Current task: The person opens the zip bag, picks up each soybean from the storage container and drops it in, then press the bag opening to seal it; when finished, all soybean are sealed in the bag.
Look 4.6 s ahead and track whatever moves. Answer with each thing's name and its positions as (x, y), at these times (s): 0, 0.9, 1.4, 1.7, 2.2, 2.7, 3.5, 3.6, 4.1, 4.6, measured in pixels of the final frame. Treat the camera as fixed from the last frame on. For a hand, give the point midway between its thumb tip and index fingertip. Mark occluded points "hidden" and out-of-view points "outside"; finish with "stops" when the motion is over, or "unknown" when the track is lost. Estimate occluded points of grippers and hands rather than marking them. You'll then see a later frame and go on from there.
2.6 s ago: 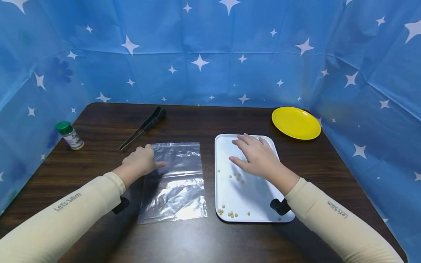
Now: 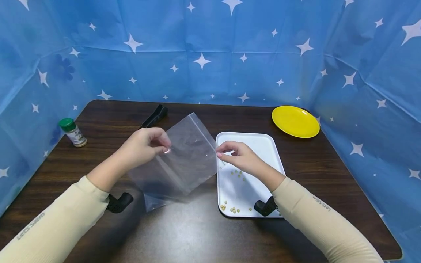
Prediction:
clear plastic zip bag: (175, 162) (179, 167) (177, 173) (180, 178) (185, 173) (190, 171) (197, 157) (197, 156) (196, 150) (191, 157)
left hand: (167, 147) (188, 146) (186, 148) (190, 149) (189, 149) (184, 153) (165, 148) (171, 145) (179, 133) (173, 130)
right hand: (212, 153) (197, 166) (194, 168) (192, 158) (197, 155) (205, 155) (223, 149) (220, 149) (214, 147) (213, 150)

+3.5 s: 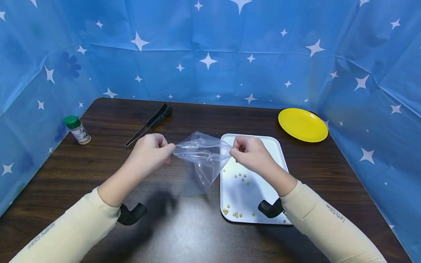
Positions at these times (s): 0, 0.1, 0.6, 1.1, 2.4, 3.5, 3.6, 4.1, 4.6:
clear plastic zip bag: (201, 159) (201, 158) (201, 153) (195, 159) (185, 181) (179, 175) stops
left hand: (169, 149) (175, 146) (183, 134) (178, 131) (177, 161) (171, 158) (170, 158) (175, 158) (175, 158)
right hand: (228, 151) (225, 151) (219, 149) (218, 152) (215, 152) (264, 148) (266, 149) (263, 156) (256, 161)

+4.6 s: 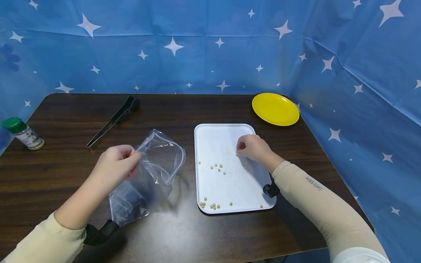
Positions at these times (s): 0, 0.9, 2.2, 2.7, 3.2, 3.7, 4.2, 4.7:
right hand: (230, 151) (226, 146) (155, 150) (166, 136) (208, 128) (219, 147) (218, 166) (216, 172)

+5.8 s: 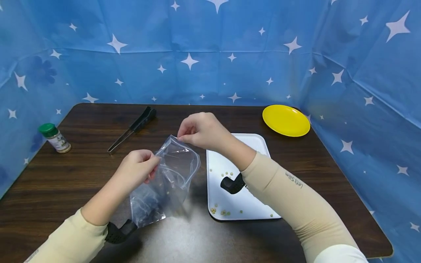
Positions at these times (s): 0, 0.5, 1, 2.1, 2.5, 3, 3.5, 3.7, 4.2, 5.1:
small yellow soybean: (232, 174) (232, 174) (232, 174) (232, 174) (231, 174) (229, 173) (226, 158) (215, 141) (173, 141) hidden
right hand: (179, 139) (170, 155) (188, 142) (226, 168) (226, 170) (224, 170) (221, 157) (211, 140) (173, 140) (205, 142)

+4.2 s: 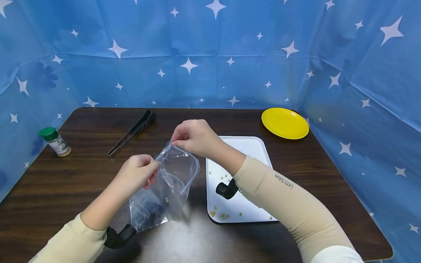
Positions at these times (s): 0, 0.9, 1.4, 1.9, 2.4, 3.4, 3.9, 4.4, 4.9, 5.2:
small yellow soybean: (226, 175) (226, 175) (226, 175) (225, 175) (222, 168) (164, 156) hidden hidden hidden hidden
right hand: (172, 142) (204, 144) (220, 168) (219, 172) (217, 166) (165, 155) (176, 144) (210, 150) (221, 168) (221, 173)

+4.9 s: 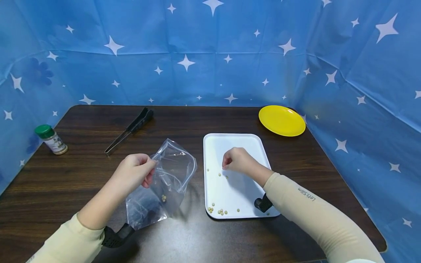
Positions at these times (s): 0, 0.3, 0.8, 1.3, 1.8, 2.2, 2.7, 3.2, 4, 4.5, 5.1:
small yellow soybean: (226, 176) (226, 176) (225, 178) (219, 163) (180, 131) (164, 154) hidden hidden hidden hidden hidden
small yellow soybean: (220, 175) (220, 175) (220, 175) (220, 175) (220, 175) (220, 175) (220, 175) (220, 175) (218, 174) (217, 174) (185, 130)
right hand: (218, 166) (219, 170) (219, 174) (214, 160) (180, 132) (165, 152) (180, 141) (212, 152) (213, 170) (212, 169) (183, 131)

